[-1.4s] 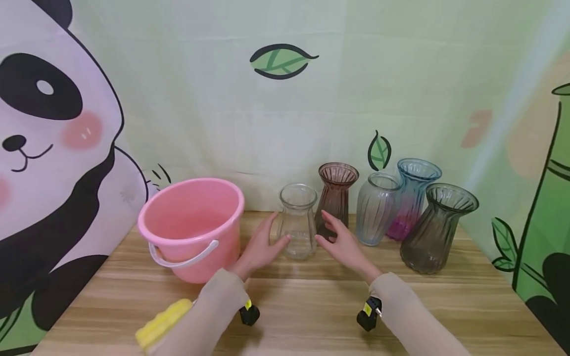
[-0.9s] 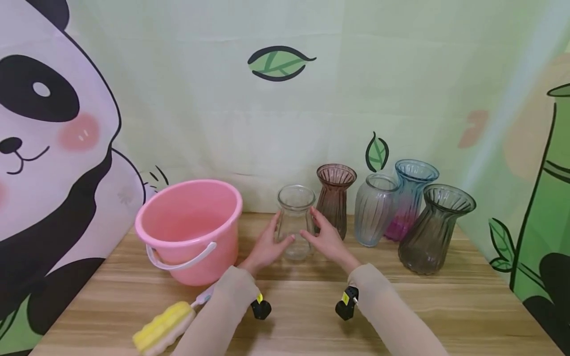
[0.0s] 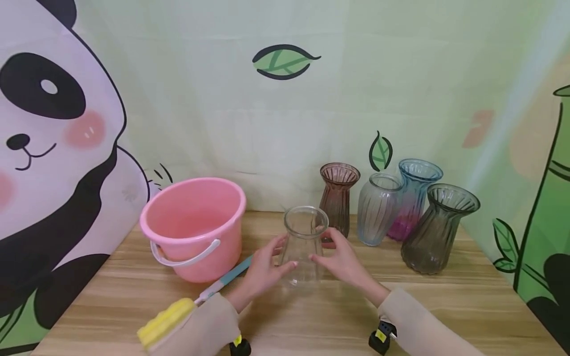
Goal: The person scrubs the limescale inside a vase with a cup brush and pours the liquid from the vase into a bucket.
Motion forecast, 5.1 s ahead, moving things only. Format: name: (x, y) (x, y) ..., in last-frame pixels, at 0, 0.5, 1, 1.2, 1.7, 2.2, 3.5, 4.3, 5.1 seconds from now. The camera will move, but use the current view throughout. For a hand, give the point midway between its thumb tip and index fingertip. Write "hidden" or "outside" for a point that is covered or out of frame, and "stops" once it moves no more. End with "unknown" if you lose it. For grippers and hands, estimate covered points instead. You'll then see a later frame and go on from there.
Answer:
clear wide-mouth glass vase: (304, 248) (310, 273) (306, 283) stops
yellow sponge cup brush with teal handle: (200, 299) (200, 299) (200, 299) (200, 299) (200, 299) (200, 299) (234, 270) (228, 204) (255, 215)
left hand: (290, 242) (293, 264) (291, 274) (290, 274) (267, 256) (262, 257) (279, 221) (179, 168) (198, 162)
right hand: (308, 239) (313, 259) (312, 268) (312, 268) (312, 273) stops

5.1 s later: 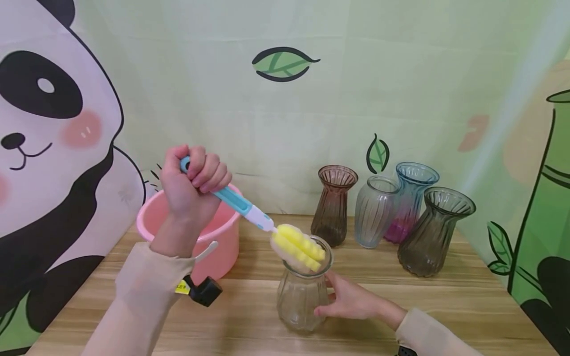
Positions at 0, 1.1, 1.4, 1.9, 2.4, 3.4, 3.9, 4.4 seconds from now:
yellow sponge cup brush with teal handle: (256, 217) (309, 268) (309, 268) (311, 265) (310, 225) (309, 274) (309, 272) (315, 236)
left hand: (197, 163) (305, 213) (304, 214) (310, 208) (298, 161) (305, 213) (306, 214) (307, 173)

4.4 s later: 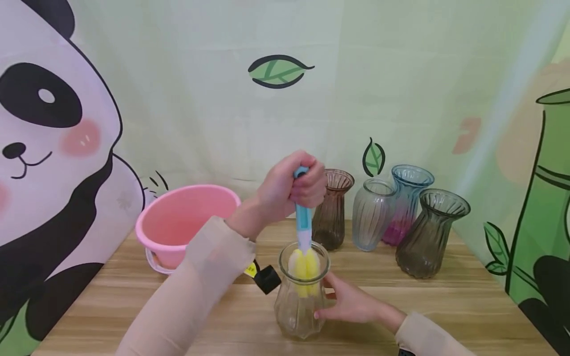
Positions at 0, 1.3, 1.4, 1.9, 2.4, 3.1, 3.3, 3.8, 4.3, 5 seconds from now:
yellow sponge cup brush with teal handle: (305, 237) (307, 275) (307, 275) (305, 243) (304, 251) (304, 276) (303, 275) (308, 245) (307, 248) (307, 276)
left hand: (302, 177) (304, 219) (304, 218) (303, 180) (299, 189) (300, 220) (295, 219) (309, 181) (304, 186) (306, 219)

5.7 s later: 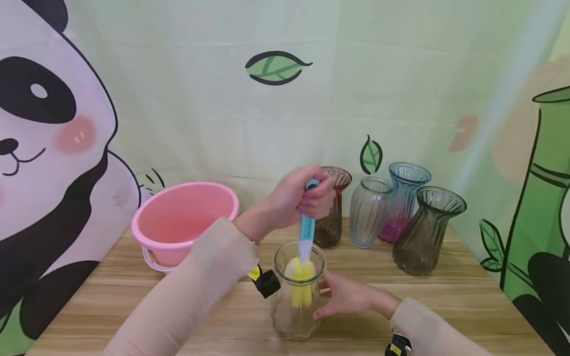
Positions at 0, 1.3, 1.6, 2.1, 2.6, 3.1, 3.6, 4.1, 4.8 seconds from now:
yellow sponge cup brush with teal handle: (305, 248) (303, 277) (303, 277) (284, 227) (222, 204) (223, 242) (238, 260) (246, 260) (217, 292)
left hand: (310, 184) (307, 219) (305, 216) (257, 159) (144, 137) (234, 173) (274, 205) (278, 219) (273, 247)

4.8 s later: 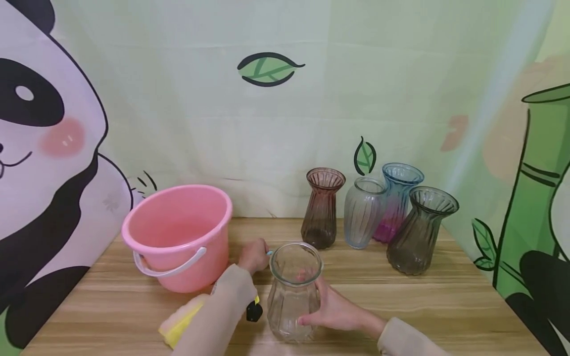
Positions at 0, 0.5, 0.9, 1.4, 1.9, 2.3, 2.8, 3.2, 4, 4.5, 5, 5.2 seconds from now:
clear wide-mouth glass vase: (294, 294) (294, 294) (294, 291) (295, 281) (275, 239) (261, 206) (247, 178) (239, 177) (249, 180) (258, 212) (283, 229) (289, 223)
left hand: (268, 249) (271, 243) (269, 234) (172, 212) (129, 220) (137, 223) (136, 223) (136, 224) (150, 206) (251, 209) (282, 222) (286, 216)
right hand: (295, 284) (294, 284) (295, 279) (295, 271) (282, 239) (268, 207) (251, 180) (246, 175) (258, 186) (265, 213) (286, 228) (293, 224)

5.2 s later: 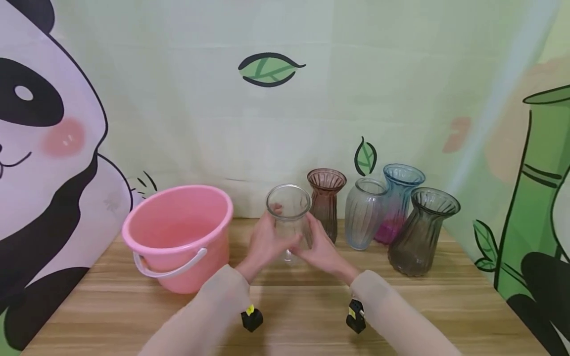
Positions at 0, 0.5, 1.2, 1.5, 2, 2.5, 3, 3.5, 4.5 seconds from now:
clear wide-mouth glass vase: (289, 223) (277, 210) (273, 216) stops
reddish-brown ribbed glass vase: (324, 208) (324, 208) (324, 208) (324, 208) (324, 208) (322, 209) (321, 209) (319, 218) (298, 258)
left hand: (287, 217) (276, 203) (271, 208) (272, 210) (270, 209) (268, 222) (275, 245) (283, 240) (297, 242)
right hand: (294, 225) (305, 233) (321, 220) (325, 214) (324, 204) (324, 197) (318, 195) (315, 203) (293, 238)

